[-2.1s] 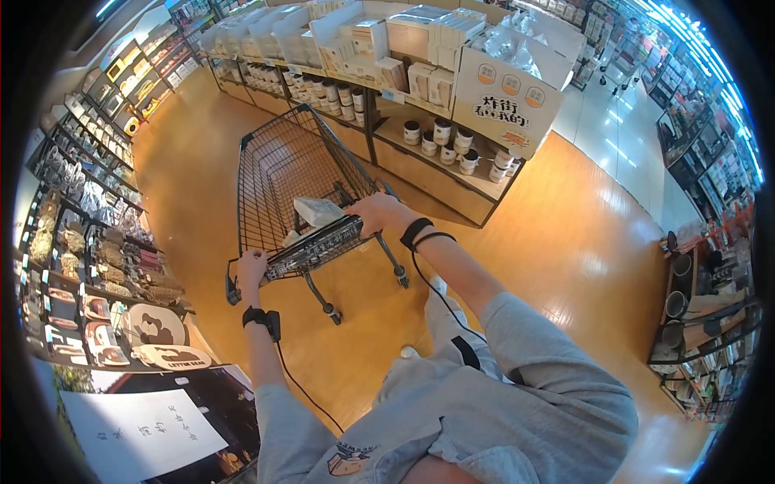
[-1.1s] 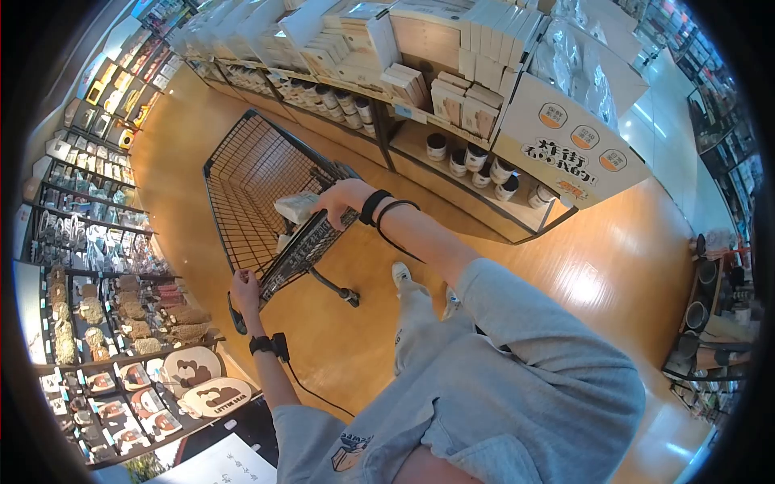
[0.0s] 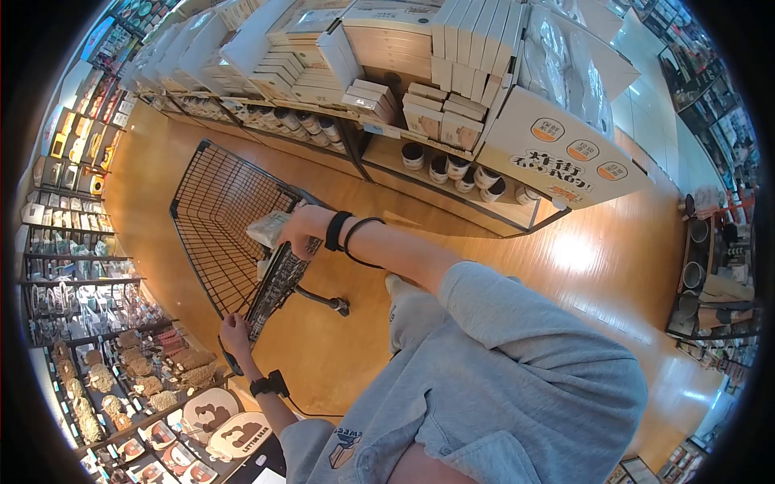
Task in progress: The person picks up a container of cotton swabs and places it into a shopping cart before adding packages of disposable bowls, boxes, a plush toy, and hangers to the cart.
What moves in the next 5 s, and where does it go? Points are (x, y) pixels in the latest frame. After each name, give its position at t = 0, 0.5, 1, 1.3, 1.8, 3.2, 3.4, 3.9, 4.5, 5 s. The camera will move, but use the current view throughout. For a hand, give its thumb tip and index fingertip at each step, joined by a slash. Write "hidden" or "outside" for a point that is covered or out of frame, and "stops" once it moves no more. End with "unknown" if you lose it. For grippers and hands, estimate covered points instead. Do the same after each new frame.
black wire shopping cart: (242, 230) (254, 224) (287, 238) (267, 199) (278, 195) (267, 237) (269, 249) (274, 260) (282, 235) (282, 228)
flat white printed box: (424, 110) (424, 110) (424, 110) (424, 110) (424, 111) (302, 132) (274, 163) (252, 211) (267, 246) (306, 270)
left hand: (236, 314)/(239, 317) (242, 311)/(245, 314) (404, 146)/(394, 122) (439, 119)/(439, 100) (421, 128)/(433, 111) (254, 150)/(249, 147) (223, 207)/(228, 202) (219, 260)/(223, 252) (272, 251)/(253, 252) (307, 278)/(299, 267)
right hand: (316, 254)/(282, 241) (331, 248)/(297, 237) (331, 250)/(323, 243) (339, 254)/(318, 245) (328, 247)/(322, 242) (356, 250)/(320, 238) (360, 252)/(322, 240) (363, 251)/(325, 241) (365, 253)/(330, 243) (368, 252)/(332, 243)

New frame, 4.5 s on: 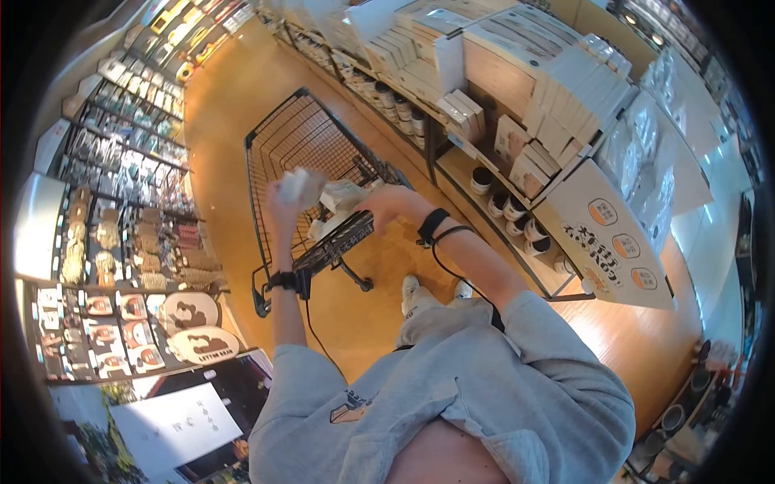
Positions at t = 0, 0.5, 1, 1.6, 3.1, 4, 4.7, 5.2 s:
black wire shopping cart: (315, 181) (317, 175) (312, 184) (301, 181) (258, 113) (251, 85) (236, 81) (236, 92)
flat white printed box: (303, 188) (330, 226) stops
pair of flat white boxes: hidden hidden hidden (392, 56) (392, 56) (392, 47) (304, 25) (213, 102)
left hand: (300, 193)/(282, 186) (323, 233)/(322, 219) (267, 285)/(252, 276) (262, 282)/(262, 284) (209, 137)/(208, 135) (383, 64)/(392, 53) (297, 37)/(297, 22) (209, 103)/(201, 104)
right hand: (385, 235)/(357, 210) (388, 236)/(360, 211) (385, 236)/(360, 212) (376, 236)/(348, 210) (273, 148)/(276, 144) (269, 122)/(270, 123) (266, 110)/(260, 105) (268, 108)/(260, 104)

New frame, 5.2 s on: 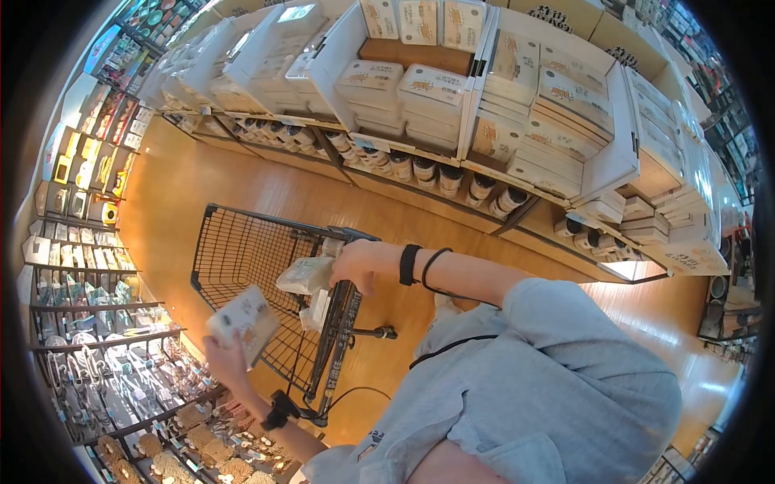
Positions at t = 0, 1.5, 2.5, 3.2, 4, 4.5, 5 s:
black wire shopping cart: (272, 284) (217, 222) (212, 227) (207, 198) (207, 237) (192, 199) (192, 194)
wrapped pack of disposable bowls: (432, 91) (344, 72) hidden hidden hidden hidden hidden
wrapped pack of disposable bowls: (369, 82) (369, 82) (369, 82) (336, 81) (217, 224) hidden hidden
left hand: (236, 330)/(219, 334) (336, 102)/(341, 44) (294, 111)/(296, 85) (316, 94)/(331, 33) (207, 183)/(200, 167) (299, 87)/(307, 54) (304, 87)/(318, 52)
right hand: (373, 291)/(337, 285) (316, 268)/(305, 266) (278, 259)/(270, 256) (290, 237)/(280, 238) (280, 215)/(270, 222) (276, 226)/(269, 229) (278, 222)/(269, 226)

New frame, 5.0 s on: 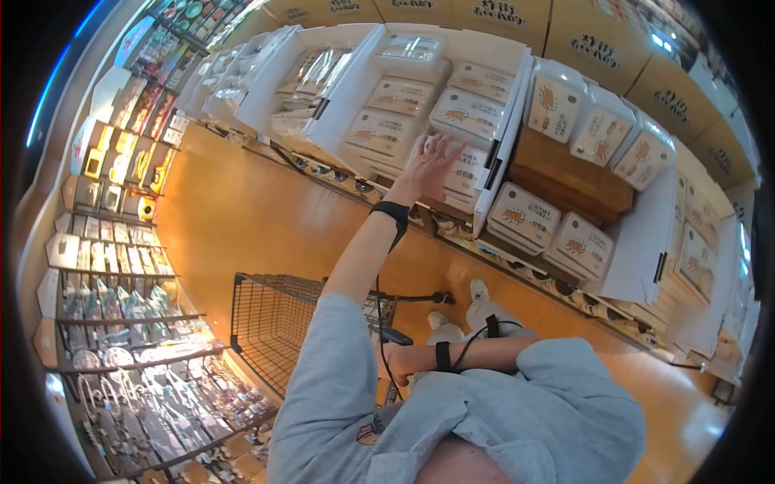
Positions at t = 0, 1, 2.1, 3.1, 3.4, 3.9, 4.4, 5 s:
black wire shopping cart: (281, 324) (314, 328) (322, 318) (303, 367) (291, 379) (268, 399) (248, 379) (205, 368)
wrapped pack of disposable containers: (453, 167) (347, 345) (347, 345) (347, 345) (347, 345) (347, 345) hidden hidden
wrapped pack of disposable containers: (381, 133) (381, 133) (366, 133) (336, 364) (336, 364) (336, 364) hidden hidden
left hand: (439, 191)/(466, 142) (318, 326)/(291, 300) (383, 155)/(370, 127) (366, 456)/(355, 464) (353, 460)/(346, 463) (301, 442)/(296, 446) (252, 416)/(247, 416) (223, 401)/(217, 399)
right hand: (411, 379)/(393, 374) (405, 378)/(392, 373) (403, 373)/(392, 366) (401, 377)/(378, 370) (402, 376)/(381, 371) (344, 379)/(319, 376) (281, 347)/(263, 349) (227, 394)/(226, 383)

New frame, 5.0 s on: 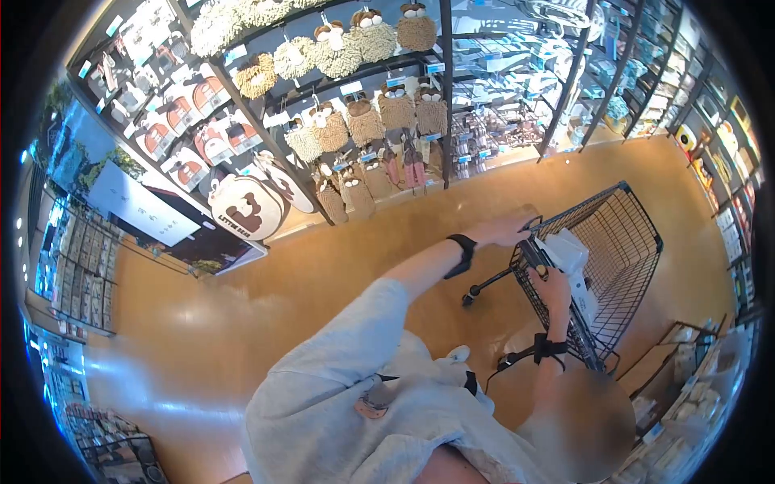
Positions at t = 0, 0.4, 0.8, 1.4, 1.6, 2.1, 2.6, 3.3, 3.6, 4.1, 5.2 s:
black wire shopping cart: (587, 266) (580, 217) (561, 186) (558, 173) (557, 170) (577, 171) (593, 181) (599, 180) (599, 183) (600, 184) (605, 187)
tan shaggy plush bear towel: (364, 121) (364, 121) (371, 120) (373, 131) (378, 150) (433, 142) (499, 170) (455, 115) (412, 102) (419, 129) (426, 107)
left hand: (521, 234)/(528, 215) (399, 165)/(395, 157) (366, 107)/(350, 105) (358, 103)/(360, 104) (354, 115)/(360, 118) (389, 106)/(410, 106) (509, 142)/(508, 141) (431, 95)/(446, 89) (386, 94)/(399, 81) (420, 115)/(417, 107) (425, 105)/(418, 95)
right hand: (530, 272)/(543, 273) (548, 234)/(560, 244) (560, 222)/(570, 229) (565, 212)/(573, 214) (559, 202)/(568, 205) (556, 187)/(564, 190) (556, 187)/(564, 191) (557, 181)/(566, 186) (559, 180)/(567, 184) (561, 182)/(568, 185) (570, 196)/(577, 197)

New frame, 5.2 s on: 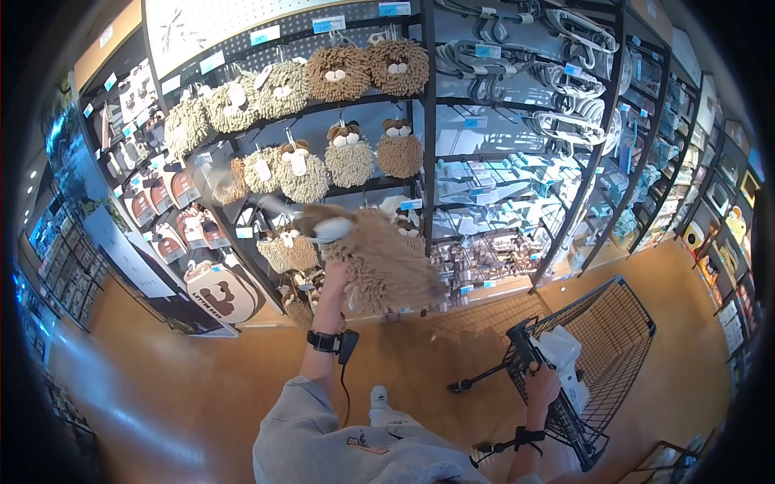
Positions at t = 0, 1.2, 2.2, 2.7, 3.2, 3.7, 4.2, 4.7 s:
black wire shopping cart: (581, 359) (581, 366) (578, 362) (573, 364) (564, 366) stops
tan shaggy plush bear towel: (373, 254) (344, 256) (335, 275) (324, 296) (289, 289) (299, 290) (317, 303) (330, 312)
left hand: (354, 262)/(351, 248) (339, 260)/(335, 249) (327, 283)/(329, 276) (295, 284)/(314, 275) (253, 308)/(278, 281) (292, 302)/(293, 285) (297, 292)/(307, 282) (310, 287)/(327, 279)

